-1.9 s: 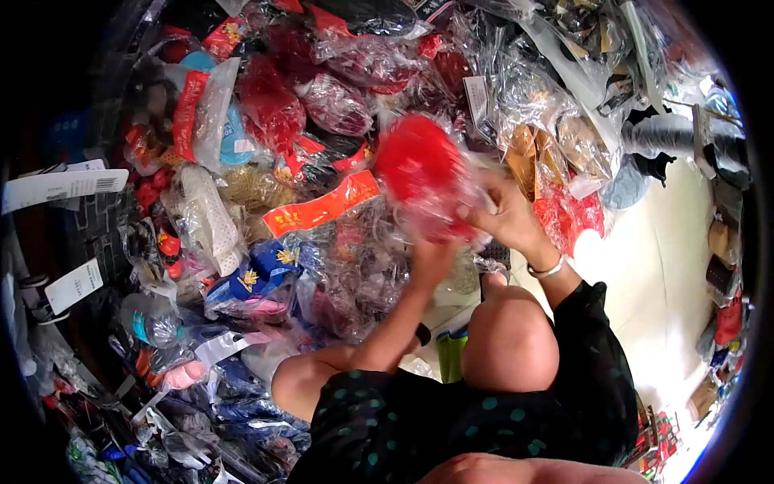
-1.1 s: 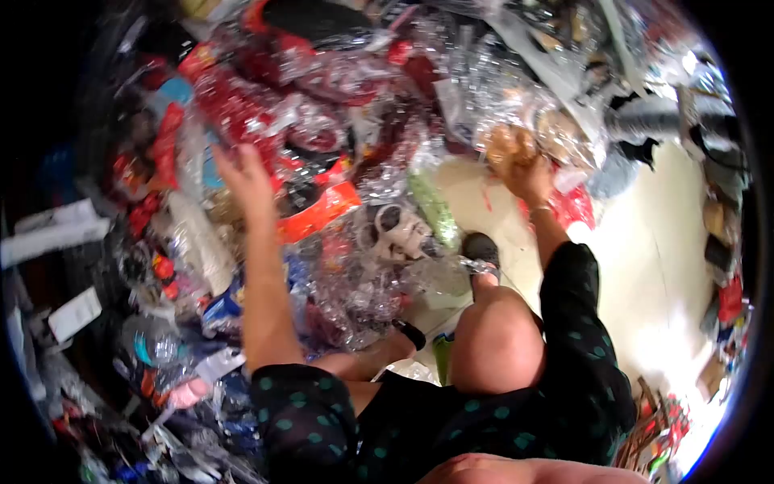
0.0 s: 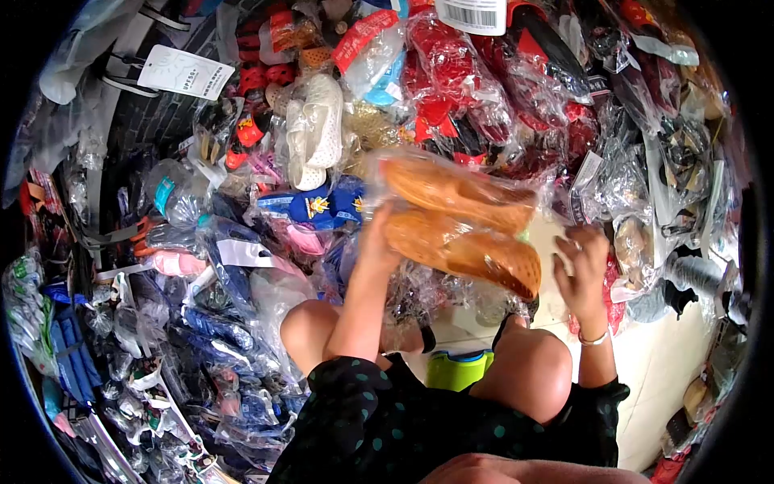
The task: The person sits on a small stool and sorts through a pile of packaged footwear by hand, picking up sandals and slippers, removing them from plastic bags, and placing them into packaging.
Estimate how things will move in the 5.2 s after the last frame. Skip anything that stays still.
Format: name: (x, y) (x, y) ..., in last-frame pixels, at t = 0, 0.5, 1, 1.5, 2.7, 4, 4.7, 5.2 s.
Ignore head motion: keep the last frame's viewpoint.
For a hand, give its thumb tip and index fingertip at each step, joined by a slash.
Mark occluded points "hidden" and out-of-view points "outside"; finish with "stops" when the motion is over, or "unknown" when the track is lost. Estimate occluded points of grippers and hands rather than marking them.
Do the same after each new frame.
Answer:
bagged orange-brown shoes: (460, 221) (226, 22) (285, 41) stops
bagged white perforated shoes: (314, 131) (314, 131) (314, 127) (309, 124) outside stops
clear bag with orange header: (430, 225) (430, 225) (430, 225) (430, 225) (432, 242) (311, 220) (282, 208) (331, 213)
bagged bright red sandals: (608, 296) (608, 296) (608, 296) (608, 296) (608, 296) (576, 290) (460, 56) (451, 55)
left hand: (385, 201)/(397, 193) (205, 47)/(215, 32) (325, 145)/(289, 132) (310, 163)/(303, 158) (431, 280)/(442, 249) (355, 206)/(345, 176) (356, 209)/(355, 185) (350, 217)/(346, 196)
right hand: (559, 260)/(559, 247) (565, 303)/(563, 292) (551, 304)/(548, 294) (550, 308)/(547, 302) (572, 331)/(584, 322) (575, 312)/(591, 307) (478, 97)/(483, 64) (562, 302)/(584, 304)

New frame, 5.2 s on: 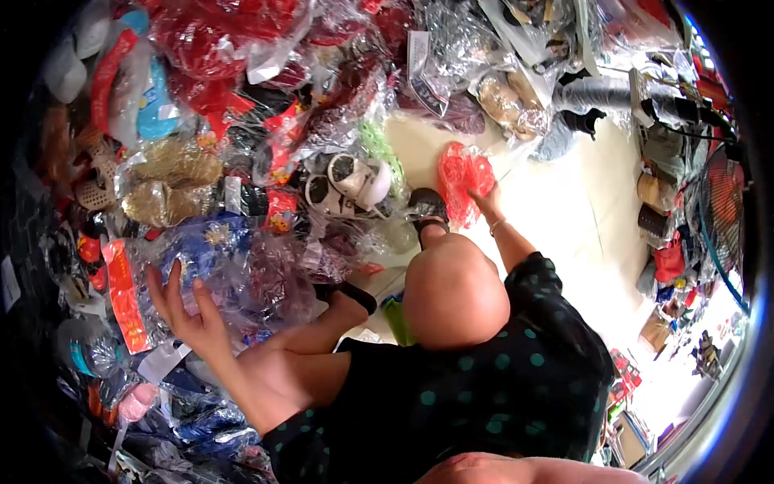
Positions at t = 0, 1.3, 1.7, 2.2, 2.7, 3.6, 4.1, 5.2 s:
clear bag with orange header: (179, 284) (161, 298) (164, 308) (162, 299) (168, 283) (169, 275) (177, 273) (177, 273)
bagged bright red sandals: (463, 181) outside stops
crumpled clear plastic bag: (393, 230) (393, 230) (393, 230) (393, 230) (394, 290) (363, 252) hidden hidden
bagged maroon shoes: (345, 109) (345, 109) (345, 109) (345, 109) (345, 109) (345, 109) (341, 123) outside
left hand: (192, 279)/(174, 263) (185, 279)/(167, 261) (179, 291)/(160, 275) (190, 272)/(171, 253) (199, 263)/(184, 244) (200, 247)/(188, 231) (342, 306)/(333, 294) (323, 254)/(318, 240)
right hand: (466, 187)/(489, 176) (366, 20)/outside (360, 185)/(375, 152) (434, 147)/(435, 150) (411, 304)/(417, 284) (378, 259)/(376, 240) (315, 189)/(327, 165) (477, 5)/outside

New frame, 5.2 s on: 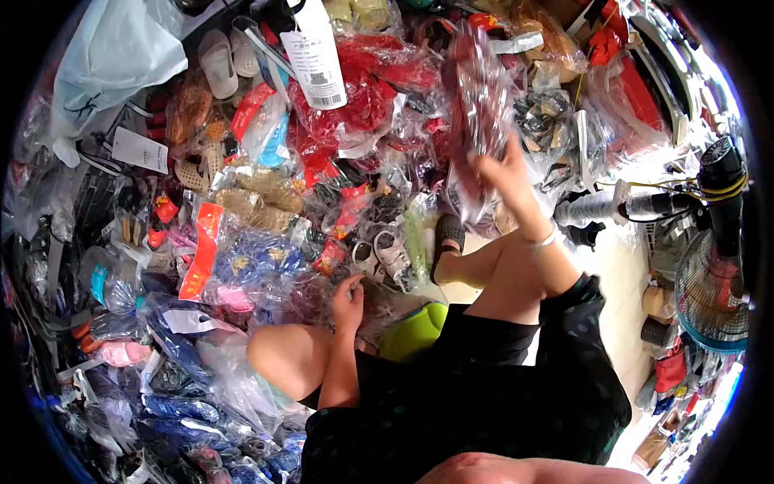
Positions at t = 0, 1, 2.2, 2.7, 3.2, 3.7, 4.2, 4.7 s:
bagged maroon shoes: (475, 109) (414, 157) stops
folded umbrella with white barcode tag: (314, 54) (314, 54) (325, 51) outside outside outside outside (357, 44)
left hand: (359, 286)/(357, 276) (322, 304)/(319, 293) (327, 306)/(325, 297) (324, 306)/(321, 297) (313, 303)/(310, 295) (311, 306)/(308, 299) (311, 304)/(307, 296) (288, 329)/(286, 321)
right hand: (468, 149)/(479, 119) (403, 206)/(413, 185) (296, 65)/(306, 23) (264, 15)/(279, 2) unknown

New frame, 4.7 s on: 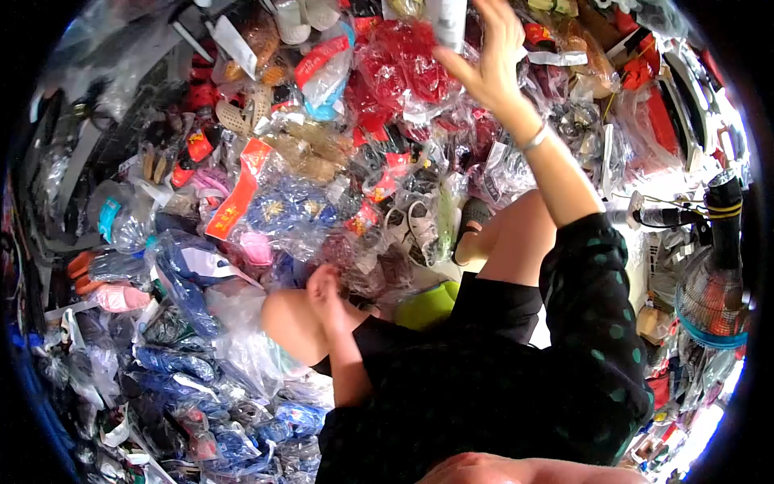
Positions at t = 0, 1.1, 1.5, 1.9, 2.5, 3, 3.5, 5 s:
bagged white and black sandals: (411, 230) (412, 170) (410, 53) (405, 37) (419, 49) stops
bagged light green slippers: (447, 218) (447, 218) (447, 218) (447, 218) (447, 218) (448, 210) (550, 65) (527, 43)
left hand: (327, 275)/(324, 268) (290, 284)/(285, 275) (284, 283)/(281, 277) (285, 284)/(280, 279) (280, 288)/(277, 281) (285, 284)/(282, 277) (310, 257)/(309, 252) (348, 221)/(340, 198)
right hand: (435, 55)/outside (452, 157)/(440, 145) (395, 74)/(398, 39) (398, 64)/(409, 31) (409, 189)/(419, 169) (448, 226)/(466, 220) (578, 84)/(570, 82) (513, 196)/(512, 185)

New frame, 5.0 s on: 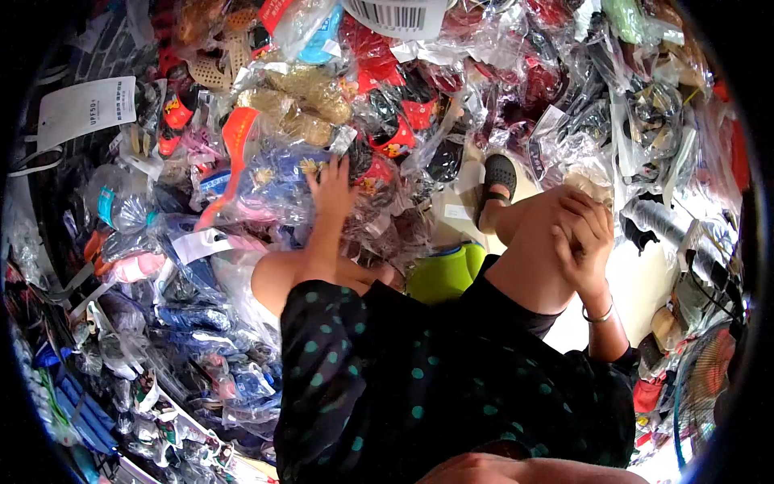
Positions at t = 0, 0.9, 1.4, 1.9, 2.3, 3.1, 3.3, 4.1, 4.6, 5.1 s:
clear bag with orange header: (269, 179) (215, 243) (205, 206) stops
bagged gold glitter sandals: (296, 103) (296, 103) (293, 105) (306, 178) (419, 258) hidden (673, 28) stops
bagged red and black cartoon slippers: (369, 169) (369, 169) (369, 169) (369, 169) (369, 169) (369, 169) (369, 169) (355, 161) (362, 155) (351, 168)
left hand: (353, 185)/(343, 157) (272, 251)/(267, 248) (291, 124)/(279, 133) (283, 226)/(277, 198) (351, 280)/(362, 239) (296, 248)/(291, 223) (290, 250)/(286, 229) (382, 184)/(360, 180) (380, 179)/(381, 184) (364, 204)/(382, 198)
right hand: (560, 229)/(562, 213) (565, 230)/(567, 215) (551, 226)/(555, 213) (515, 207)/(525, 151) (471, 267)/(463, 183) (694, 77)/(674, 65) (656, 96)/(643, 87) (539, 227)/(538, 218) (538, 232)/(540, 222) (562, 239)/(563, 231)

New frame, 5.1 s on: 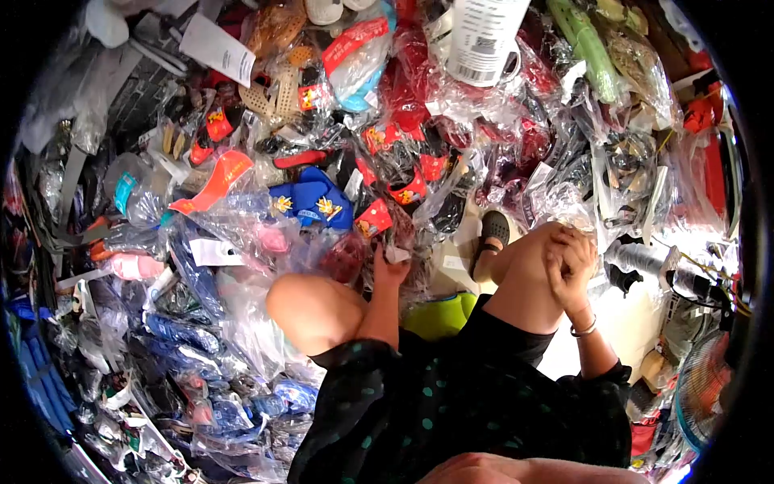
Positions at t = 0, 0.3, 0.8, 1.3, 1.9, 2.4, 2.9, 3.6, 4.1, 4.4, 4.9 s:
bagged red and black cartoon slippers: (369, 208) (374, 214) outside hidden hidden hidden hidden hidden hidden hidden hidden
bagged red and black cartoon slippers: (395, 167) (395, 167) (395, 167) (395, 167) (389, 169) (397, 187) (379, 229) (357, 266) (381, 300) (404, 292) (412, 316)
left hand: (376, 243)/(392, 240) (365, 259)/(379, 250) outside (393, 176)/(393, 174) (413, 189)/(392, 185) (410, 205)/(396, 193) (309, 254)/(321, 219) (309, 278)/(340, 249) (333, 302)/(371, 279) (402, 320)/(376, 284) (392, 299)/(388, 296)
right hand: (552, 254)/(553, 248) (555, 255)/(556, 247) (562, 252)/(562, 246) (562, 254)/(561, 248) (560, 247)/(560, 239) (540, 244)/(542, 234) (421, 299)/(424, 241) (397, 318)/(403, 277) (409, 299)/(407, 290) (395, 303)/(402, 301) (424, 312)/(426, 303)

